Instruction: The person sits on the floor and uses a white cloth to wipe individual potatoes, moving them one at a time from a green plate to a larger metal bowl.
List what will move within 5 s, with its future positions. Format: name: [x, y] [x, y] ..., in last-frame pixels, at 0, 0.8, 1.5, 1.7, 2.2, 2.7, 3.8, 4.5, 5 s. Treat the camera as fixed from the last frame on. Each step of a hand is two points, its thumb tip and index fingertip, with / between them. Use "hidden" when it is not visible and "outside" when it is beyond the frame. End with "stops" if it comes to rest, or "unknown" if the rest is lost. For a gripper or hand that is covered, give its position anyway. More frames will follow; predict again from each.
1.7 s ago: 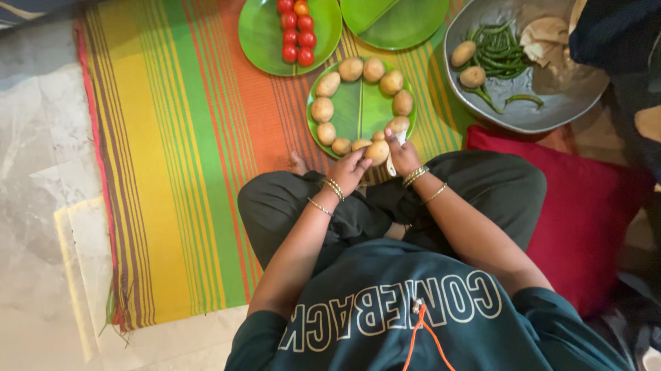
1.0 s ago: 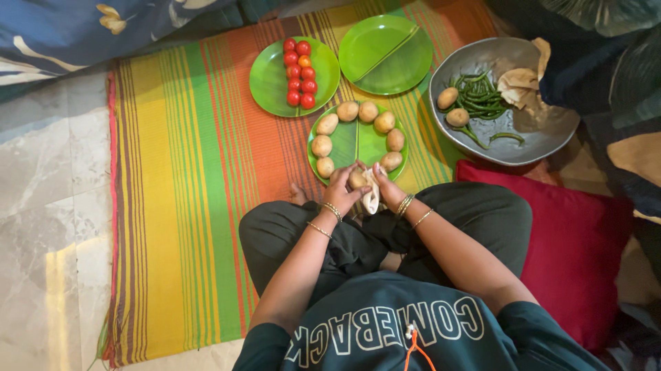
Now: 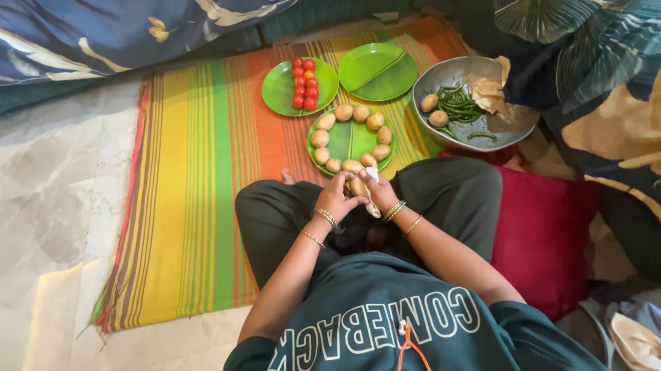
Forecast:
light brown potato: [357, 187] [316, 195] [328, 189] [328, 185] [334, 161] [350, 134] [355, 132] [359, 133] [346, 127]
small white cloth: [371, 191] [324, 170] [335, 165] [335, 162] [341, 144] [364, 128] [366, 133] [366, 144] [354, 122]
left hand: [367, 201]/[350, 178] [341, 212]/[299, 196] [347, 203]/[313, 189] [346, 197]/[317, 178] [350, 172]/[322, 165] [359, 142]/[344, 120] [359, 139]/[349, 112] [359, 135]/[354, 121] [347, 128]/[349, 134]
right hand: [364, 172]/[355, 174] [311, 184]/[315, 177] [322, 176]/[323, 180] [323, 171]/[322, 177] [331, 149]/[327, 155] [355, 124]/[351, 132] [360, 123]/[355, 129] [368, 122]/[366, 135] [349, 122]/[348, 116]

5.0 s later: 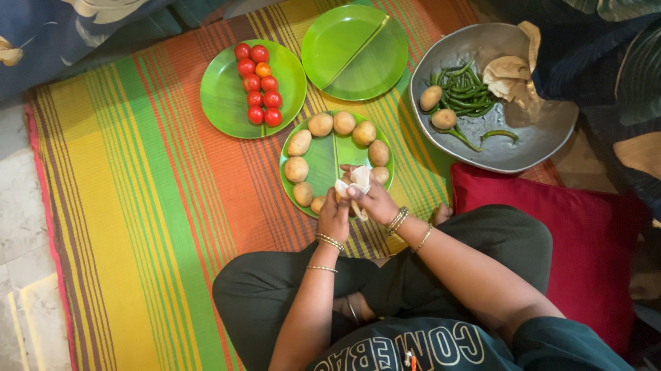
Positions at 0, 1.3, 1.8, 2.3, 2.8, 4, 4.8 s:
light brown potato: [345, 190] [350, 197] [350, 197] [353, 193] [353, 194] [358, 207] [346, 200]
small white cloth: [356, 184] [366, 173] [360, 182] [364, 169] [368, 167] [362, 170] [357, 174]
left hand: [346, 193]/[346, 190] [327, 190]/[352, 210] [335, 187]/[350, 209] [362, 199]/[353, 191] [353, 198]/[357, 207] [362, 203]/[365, 204] [346, 193]/[347, 190]
right hand: [350, 189]/[344, 173] [357, 168]/[353, 177] [348, 181]/[344, 182] [358, 170]/[352, 178] [362, 168]/[358, 168] [352, 171]/[355, 175] [349, 175]/[355, 173]

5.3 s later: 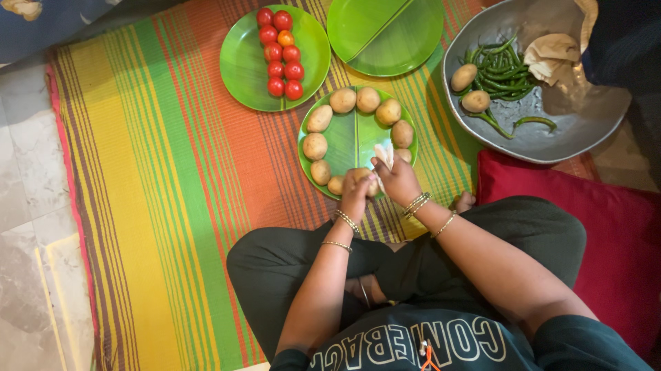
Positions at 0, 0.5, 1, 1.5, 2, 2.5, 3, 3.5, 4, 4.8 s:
light brown potato: [368, 183] [382, 196] [366, 183] [362, 179] [381, 196] [375, 194] [357, 179] [367, 185] [377, 191] [361, 182]
left hand: [372, 174]/[367, 172] [385, 193]/[390, 185] [368, 182]/[366, 163] [371, 177]/[355, 157] [382, 193]/[387, 174] [375, 187]/[381, 178] [357, 177]/[353, 156] [363, 181]/[364, 159] [376, 183]/[385, 177] [355, 175]/[369, 181]

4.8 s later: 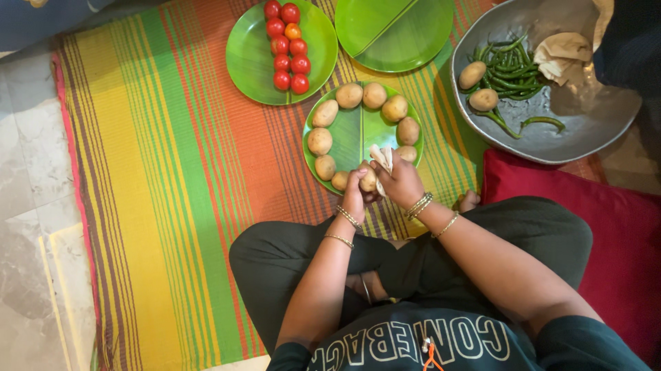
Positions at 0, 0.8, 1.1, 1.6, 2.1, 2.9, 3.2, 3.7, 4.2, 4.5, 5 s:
light brown potato: [368, 178] [381, 188] [380, 180] [385, 187] [373, 170] [374, 172] [383, 186] [379, 189] [386, 196] hidden hidden
small white cloth: [381, 162] [395, 152] [392, 150] [401, 147] [393, 154] [390, 160] [395, 148] [385, 175] [395, 172] [396, 184] [422, 154]
left hand: [361, 171]/[375, 177] [379, 178]/[387, 164] [374, 174]/[385, 160] [387, 181]/[390, 159] [377, 177]/[368, 148] [373, 181]/[372, 150] [378, 183]/[387, 168] [371, 179]/[387, 180] [375, 185]/[387, 182] [370, 185]/[383, 179] [380, 270]/[372, 267]
right hand: [373, 165]/[380, 155] [386, 154]/[389, 148] [386, 157]/[387, 151] [392, 149]/[396, 144] [383, 154]/[384, 148] [384, 162]/[385, 153] [386, 154]/[392, 144] [384, 184]/[387, 175] [384, 180]/[391, 176] [381, 205]/[375, 190] [400, 171]/[410, 154]

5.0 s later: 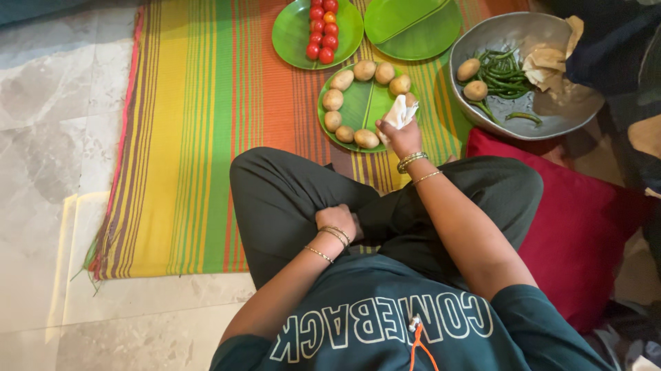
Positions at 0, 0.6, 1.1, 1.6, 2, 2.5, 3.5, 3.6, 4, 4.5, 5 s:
light brown potato: hidden hidden hidden hidden [384, 111] [375, 101] [361, 99] [364, 95] stops
small white cloth: [400, 113] [396, 118] [404, 124] [415, 120] [404, 106] [393, 91] [370, 97] [374, 95] [384, 96] stops
left hand: [348, 216]/[342, 214] [353, 215]/[351, 216] [379, 201]/[372, 205] [377, 132]/[369, 131] [380, 121]/[368, 107] [387, 93]/[371, 90] [350, 88]/[363, 101] [354, 88]/[363, 98] [366, 87]/[368, 91] [370, 96]/[370, 88] [364, 95]/[367, 89]
right hand: [379, 123]/[391, 115] [376, 129]/[392, 116] [384, 131]/[396, 123] [395, 119]/[402, 111] [389, 105]/[385, 104] [378, 97]/[377, 100] [354, 103]/[358, 92] [358, 100]/[360, 93] [380, 92]/[370, 99] [384, 85]/[371, 91] [384, 86]/[375, 90]

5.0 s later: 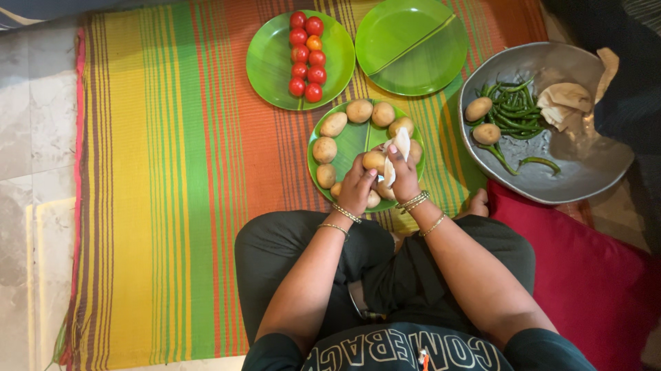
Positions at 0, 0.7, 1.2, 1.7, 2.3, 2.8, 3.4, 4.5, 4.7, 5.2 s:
left hand: [374, 168]/[375, 154] [373, 164]/[374, 165] [370, 160]/[375, 166] [381, 166]/[368, 150] [376, 167]/[360, 147] [376, 169]/[367, 141] [376, 166]/[360, 144] [369, 164]/[359, 159] stops

